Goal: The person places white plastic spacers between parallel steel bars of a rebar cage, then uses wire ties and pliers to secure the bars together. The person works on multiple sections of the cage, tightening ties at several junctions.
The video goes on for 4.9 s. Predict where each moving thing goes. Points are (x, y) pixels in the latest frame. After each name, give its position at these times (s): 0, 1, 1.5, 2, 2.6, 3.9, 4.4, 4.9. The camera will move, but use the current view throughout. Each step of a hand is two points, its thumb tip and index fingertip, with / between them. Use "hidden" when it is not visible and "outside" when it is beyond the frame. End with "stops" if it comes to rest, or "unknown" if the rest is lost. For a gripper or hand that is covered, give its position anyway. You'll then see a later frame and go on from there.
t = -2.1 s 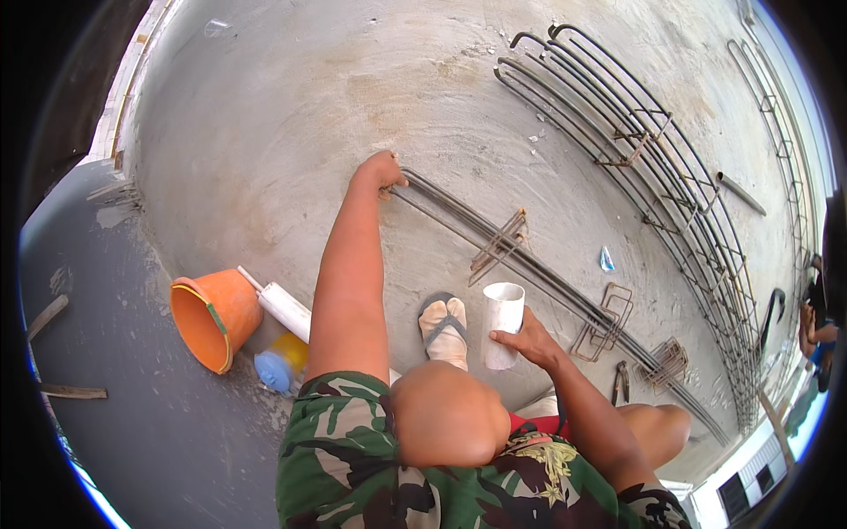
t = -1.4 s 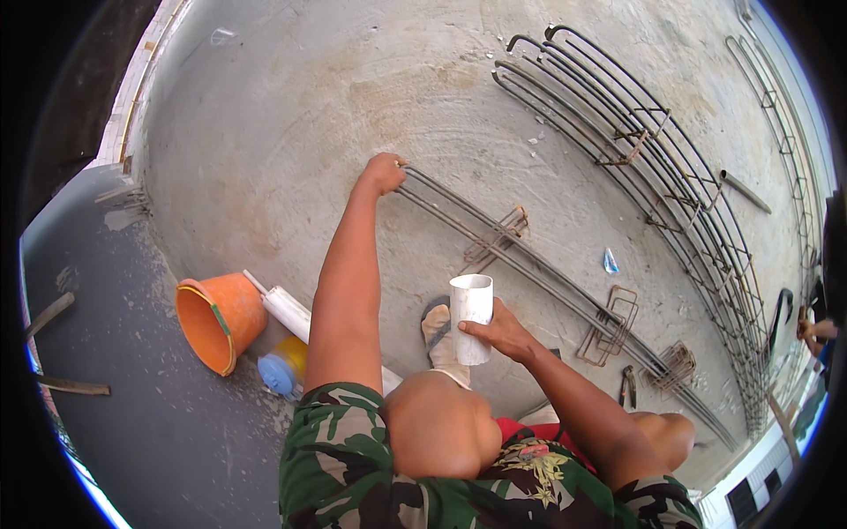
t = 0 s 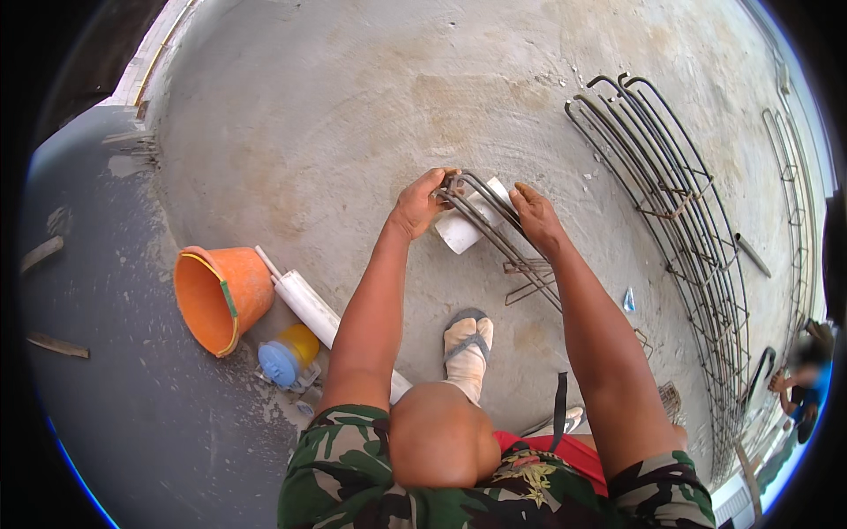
rebar cage with loose stirrups: (545, 280) (577, 314) (587, 324) (582, 324) (573, 313) (569, 306) stops
left hand: (438, 166)/(452, 171) (464, 255)/(462, 260) (513, 263)/(509, 261) (488, 241)/(483, 237) (421, 193)/(419, 185) (427, 196)/(425, 189) (429, 196)/(434, 192) (452, 250)/(449, 257)
right hand: (514, 191)/(514, 192) (577, 286)/(575, 304) (555, 283)/(552, 295) (612, 333)/(616, 343) (544, 310)/(548, 304) (558, 304)/(563, 305) (569, 297)/(575, 298) (561, 302)/(568, 294)

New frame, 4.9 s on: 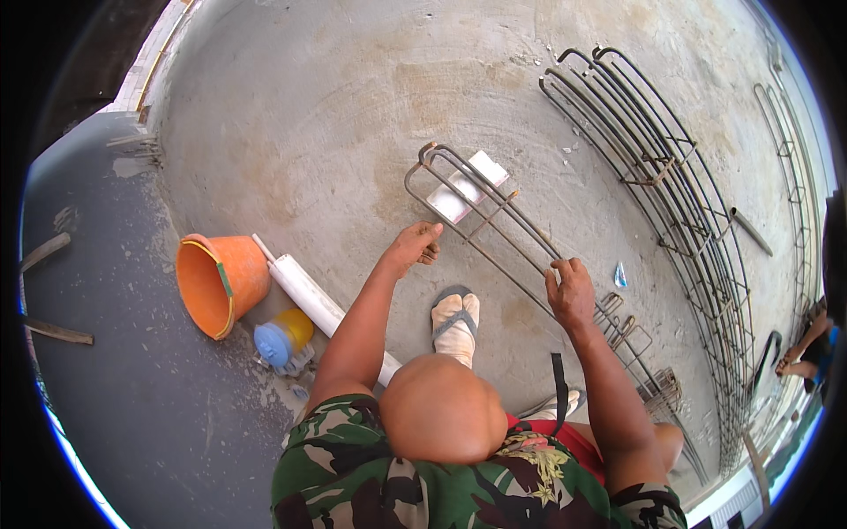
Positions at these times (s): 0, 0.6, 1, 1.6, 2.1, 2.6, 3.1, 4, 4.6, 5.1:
rebar cage with loose stirrups: (553, 278) (554, 278) (552, 279) (555, 283) (573, 308) stops
left hand: (438, 226)/(437, 234) (466, 237)/(466, 244) (465, 234)/(467, 242) (464, 236)/(468, 244) (428, 239)/(429, 244) (600, 168)/(587, 171) (681, 319)/(675, 305) (568, 457)/(583, 433) (636, 514)/(642, 500) (620, 501)/(620, 490)
right hand: (548, 275)/(556, 267) (542, 237)/(554, 218) (531, 243)/(542, 241) (551, 236)/(562, 227) (681, 358)/(685, 357) (615, 500)/(611, 501) (562, 518)/(557, 518) (564, 448)/(559, 438) outside (611, 494)/(610, 493)

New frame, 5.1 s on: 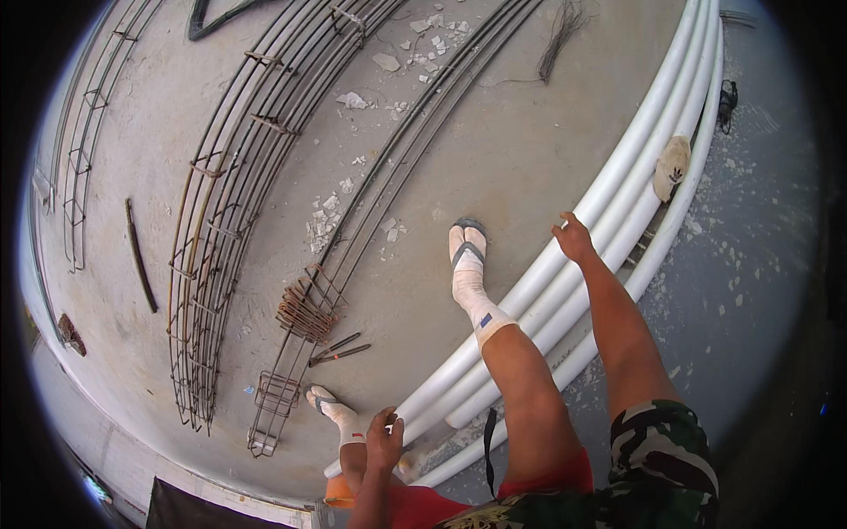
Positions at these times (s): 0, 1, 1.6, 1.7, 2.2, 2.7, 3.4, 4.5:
bundle of tie wires: (559, 42) (562, 69) (529, 180) (533, 185) (555, 197) (608, 244) (458, 303) (458, 303)
single strand of tie wire: hidden (501, 114) (490, 234) (487, 259) (465, 390) (333, 435) (381, 476) (334, 519)
left hand: (399, 422)/(392, 409) (454, 377)/(445, 366) (489, 245)/(490, 228) (498, 262)/(493, 252) (447, 431)/(446, 423) (340, 489)/(341, 480) (342, 520)/(345, 516) outside
right hand: (553, 228)/(562, 215) (548, 108)/(546, 116) (519, 244)/(515, 246) (528, 245)/(525, 247) (543, 254)/(542, 257) (588, 325)/(588, 326) (354, 516)/(336, 503) outside

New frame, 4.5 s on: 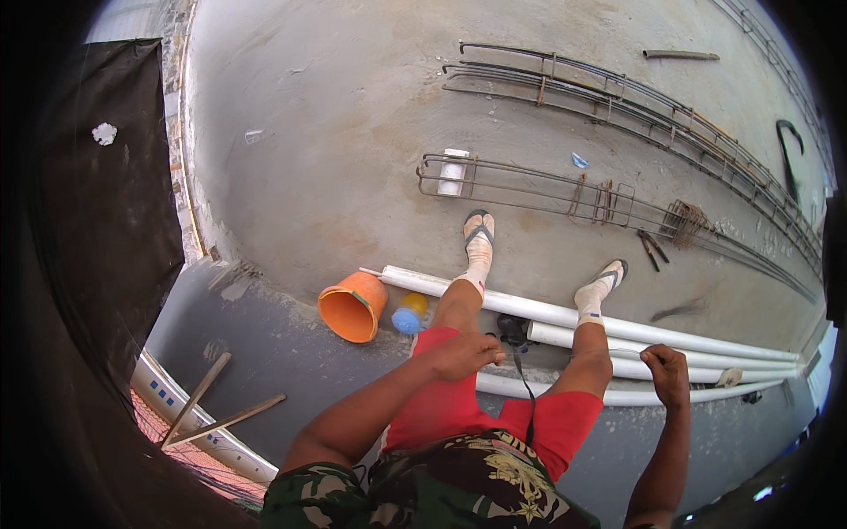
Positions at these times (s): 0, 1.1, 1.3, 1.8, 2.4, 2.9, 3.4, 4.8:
rebar cage with loose stirrups: (615, 205) (615, 205) (615, 205) (584, 191) (603, 187) (594, 185) (584, 185) (580, 181)
single strand of tie wire: (562, 352) (555, 283) (522, 226) (511, 190) (517, 215) (502, 207) (492, 196) (489, 195)
left hand: (500, 357)/(499, 357) (516, 262)/(510, 269) (486, 208)/(481, 212) (472, 189)/(465, 189) (497, 189)/(493, 189) (491, 201)/(493, 187) (490, 195)/(488, 186) (491, 190)/(487, 182)
right hand: (644, 358)/(643, 359) (557, 288)/(562, 267) (528, 236)/(532, 239) (514, 195)/(513, 189) (514, 225)/(509, 217) (505, 217)/(501, 208) (497, 206)/(494, 202) (496, 202)/(495, 208)

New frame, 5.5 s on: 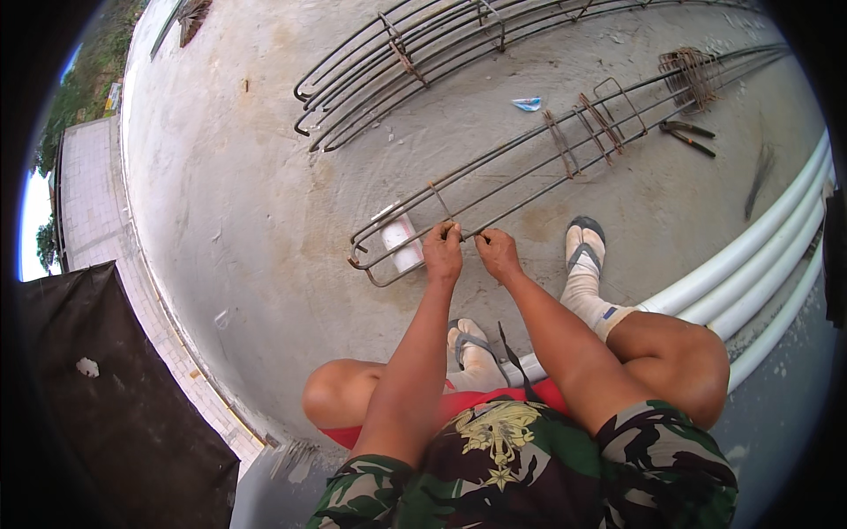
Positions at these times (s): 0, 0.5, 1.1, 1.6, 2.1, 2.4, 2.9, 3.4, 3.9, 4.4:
left hand: (457, 225)/(455, 226) (456, 231)/(455, 231) (458, 228)/(457, 230) (467, 239)/(464, 238) (454, 237)/(457, 237) (465, 251)/(463, 241) (466, 242)/(456, 236) (465, 236)/(457, 226) (450, 232)/(451, 233) (460, 228)/(461, 228)

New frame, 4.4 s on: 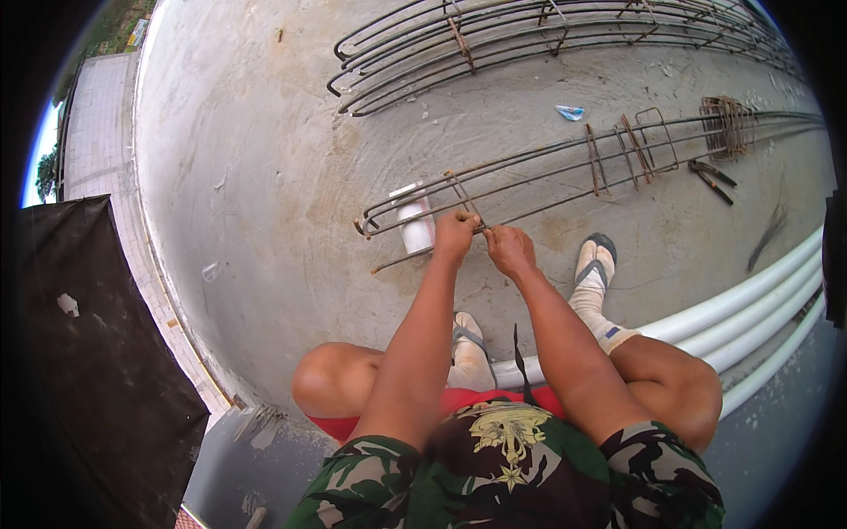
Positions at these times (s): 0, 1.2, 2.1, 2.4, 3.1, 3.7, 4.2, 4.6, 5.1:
single strand of tie wire: (484, 229) (495, 238) (490, 233) (493, 229) (488, 226) (488, 226) (495, 252) (493, 267) (499, 262)
dark-handled pliers: (712, 179) (712, 179) (712, 179) (712, 179) (712, 179) (712, 179) (712, 179) (712, 179) (688, 186)
left hand: (477, 220)/(479, 221) (490, 225)/(481, 226) (492, 223)/(483, 225) (461, 228)/(455, 231) (378, 237)/(388, 240) (425, 229)/(421, 225) (480, 218)/(472, 229) (470, 228)/(466, 237) (478, 230)/(471, 244)
right hand: (486, 232)/(494, 240) (494, 242)/(499, 240) (493, 239)/(496, 234) (495, 224)/(501, 235) (489, 226)/(496, 236) (490, 224)/(496, 233) (525, 207)/(533, 221) (701, 210)/(708, 191) (693, 209)/(698, 200)

